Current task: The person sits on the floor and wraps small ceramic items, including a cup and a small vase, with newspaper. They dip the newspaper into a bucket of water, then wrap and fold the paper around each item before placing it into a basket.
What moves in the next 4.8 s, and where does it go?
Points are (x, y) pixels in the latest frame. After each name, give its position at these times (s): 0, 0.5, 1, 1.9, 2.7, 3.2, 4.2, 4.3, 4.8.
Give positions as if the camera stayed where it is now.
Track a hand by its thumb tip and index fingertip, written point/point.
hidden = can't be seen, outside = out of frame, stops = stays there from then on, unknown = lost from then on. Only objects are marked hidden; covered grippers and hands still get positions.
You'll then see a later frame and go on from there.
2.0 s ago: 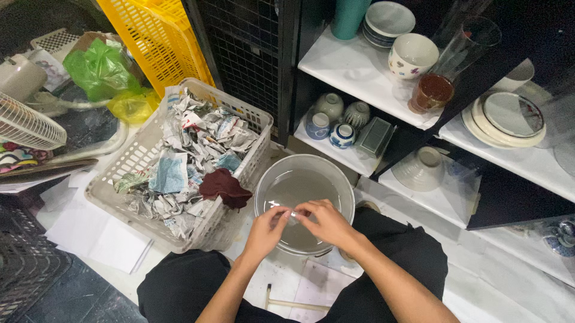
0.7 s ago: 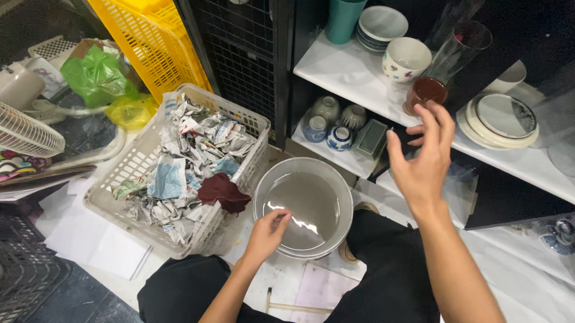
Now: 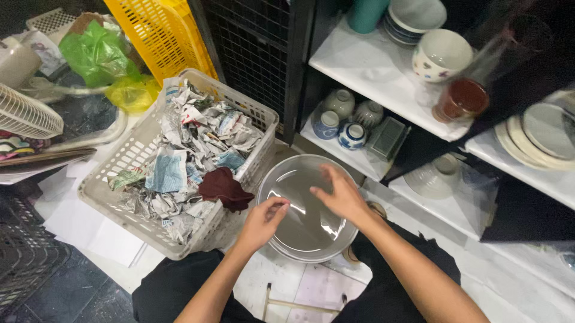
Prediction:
blue ceramic cup: (326, 125) (315, 123) (314, 120) (230, 186) (218, 187) (240, 197) (284, 222) (284, 220) (271, 223)
newspaper sheet with green and yellow panels: (244, 136) (244, 136) (244, 136) (244, 136) (233, 129) (280, 158) (289, 190) (290, 187) (292, 177)
left hand: (286, 208)/(288, 204) (275, 206)/(276, 203) (275, 203)/(278, 199) (248, 187)/(245, 173) (231, 182)/(234, 172) (245, 208)/(259, 176) (291, 227)/(294, 204) (291, 225)/(293, 203) (289, 225)/(289, 199)
right hand: (313, 191)/(321, 164) (312, 136)/(326, 110) (314, 132)/(325, 107) (270, 191)/(265, 186) (243, 122)/(244, 121) (297, 161)/(296, 151) (311, 202)/(308, 191) (314, 194)/(314, 186) (308, 182)/(316, 170)

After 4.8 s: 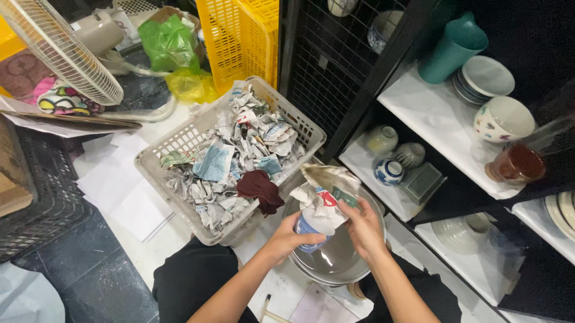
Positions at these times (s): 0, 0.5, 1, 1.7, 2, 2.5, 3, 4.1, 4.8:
blue ceramic cup: (310, 233) (301, 231) (306, 225) (305, 257) (309, 244) (295, 224) (301, 224) (306, 227) (308, 233)
newspaper sheet with green and yellow panels: (325, 195) (342, 187) (322, 193) (361, 234) (358, 216) (326, 180) (324, 183) (304, 173) (300, 180)
left hand: (321, 239)/(322, 215) (310, 241)/(312, 221) (316, 243)/(314, 210) (305, 285)/(319, 248) (306, 265)/(322, 232) (296, 227)/(301, 209) (309, 230)/(306, 205) (292, 211)/(300, 204) (297, 236)/(292, 187)
right hand: (342, 203)/(350, 193) (353, 192)/(357, 187) (342, 206)/(344, 208) (379, 211)/(368, 211) (408, 193)/(374, 187) (329, 244)/(326, 218) (331, 224)/(327, 217) (302, 249)/(321, 207) (304, 256)/(312, 216)

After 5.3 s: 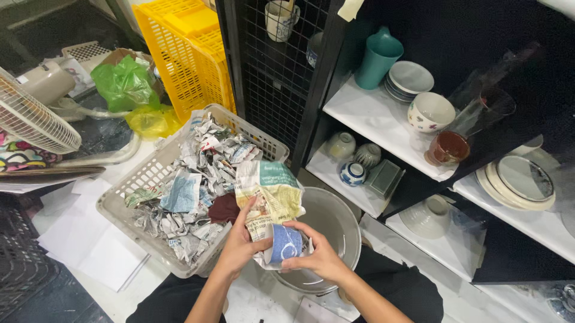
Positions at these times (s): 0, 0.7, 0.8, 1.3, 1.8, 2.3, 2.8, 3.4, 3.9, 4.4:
blue ceramic cup: (284, 243) (293, 239) (291, 242) (281, 246) (294, 229) (294, 235) (288, 246) (273, 239) (275, 246) (287, 258)
newspaper sheet with green and yellow panels: (268, 197) (269, 190) (262, 195) (263, 197) (281, 187) (282, 203) (265, 205) (260, 194) (266, 198) (269, 219)
left hand: (274, 243)/(256, 197) (272, 239)/(269, 224) (276, 243)/(277, 230) (274, 243)/(274, 225) (272, 234)/(276, 232) (260, 234)/(275, 233) (274, 249)/(273, 220) (267, 240)/(271, 223) (266, 235)/(277, 229) (280, 257)/(288, 247)
right hand: (285, 267)/(283, 227) (292, 261)/(292, 221) (292, 263)/(290, 225) (283, 264)/(281, 228) (295, 243)/(295, 215) (294, 251)/(292, 220) (292, 259)/(285, 230) (289, 263)/(290, 222) (289, 277)/(289, 231) (279, 287)/(288, 225)

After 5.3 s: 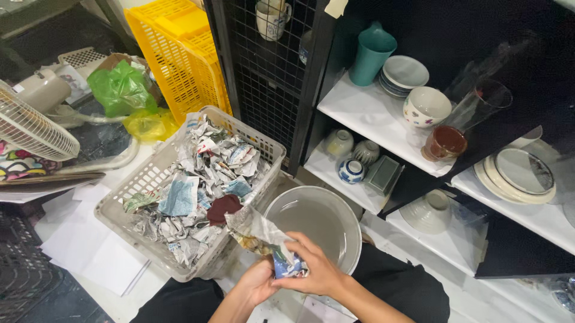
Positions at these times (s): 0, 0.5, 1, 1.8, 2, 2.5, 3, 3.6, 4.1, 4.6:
blue ceramic cup: (287, 265) (294, 252) (306, 237) (288, 257) hidden hidden hidden hidden hidden hidden
newspaper sheet with green and yellow panels: (261, 235) (271, 223) (296, 214) (288, 252) (294, 275) (302, 255) (302, 250) (308, 247) (302, 252) (306, 242)
left hand: (283, 257)/(292, 251) (288, 262)/(283, 233) (276, 246)/(292, 228) (289, 257)/(297, 250) (291, 270)/(299, 264) (293, 266)/(294, 258) (287, 261)/(292, 247) (281, 259)/(288, 254) (280, 260)/(285, 256) (287, 251)/(292, 231)
right hand: (279, 286)/(283, 247) (279, 270)/(290, 230) (296, 244)/(305, 217) (296, 302)/(291, 257) (296, 313)/(294, 259) (304, 279)/(301, 258) (302, 269)/(301, 251) (312, 261)/(306, 247) (302, 264)/(296, 253) (311, 234)/(297, 238)

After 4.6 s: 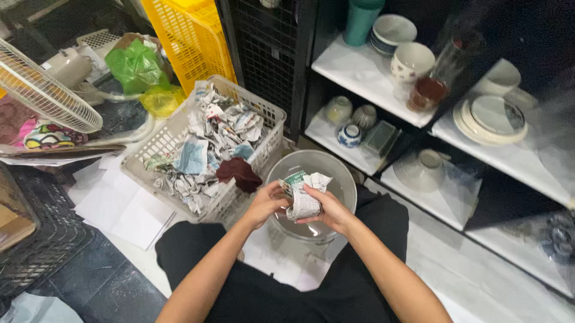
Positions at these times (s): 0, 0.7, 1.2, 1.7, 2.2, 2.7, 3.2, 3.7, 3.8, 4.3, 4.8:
newspaper sheet with green and yellow panels: (304, 195) (290, 178) (290, 178) (289, 163) (282, 153) (239, 143) (220, 117) (245, 110) (255, 114) (259, 128) (257, 126)
left hand: (287, 204)/(291, 187) (279, 204)/(288, 180) (275, 204)/(287, 185) (277, 195)/(284, 179) (275, 182)/(278, 166) (252, 164)/(260, 160) (239, 150)/(242, 144) (258, 127)/(244, 125) (265, 130)/(252, 129) (265, 140)/(251, 154) (246, 141)/(234, 134)
right hand: (308, 185)/(296, 191) (291, 189)/(281, 193) (289, 186)/(281, 189) (282, 203)/(285, 170) (284, 184)/(289, 169) (264, 168)/(264, 158) (251, 144)/(247, 138) (289, 217)/(288, 204) (291, 212)/(289, 202) (291, 208)/(291, 195) (288, 208)/(289, 193)

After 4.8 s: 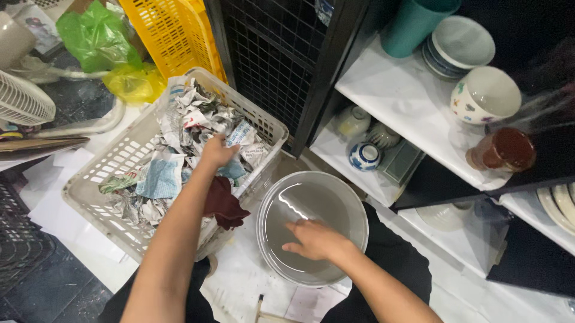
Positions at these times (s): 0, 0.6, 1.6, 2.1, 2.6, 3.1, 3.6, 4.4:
newspaper sheet with blue headline: (240, 135) (227, 124) (284, 260) (290, 246) (283, 244) (297, 233) (286, 232) (302, 262)
left hand: (238, 147)/(225, 136) (226, 136)/(215, 135) (271, 237)/(265, 208) (281, 227)/(279, 211) (260, 212)/(261, 207) (284, 237)/(280, 215) (257, 213)/(264, 211) (271, 226)/(279, 225)
right hand: (286, 250)/(287, 226) (290, 240)/(292, 215) (291, 237)/(293, 229) (303, 204)/(305, 200) (291, 226)/(295, 202) (316, 195)/(314, 198) (315, 198)/(307, 202) (312, 211)/(305, 203)

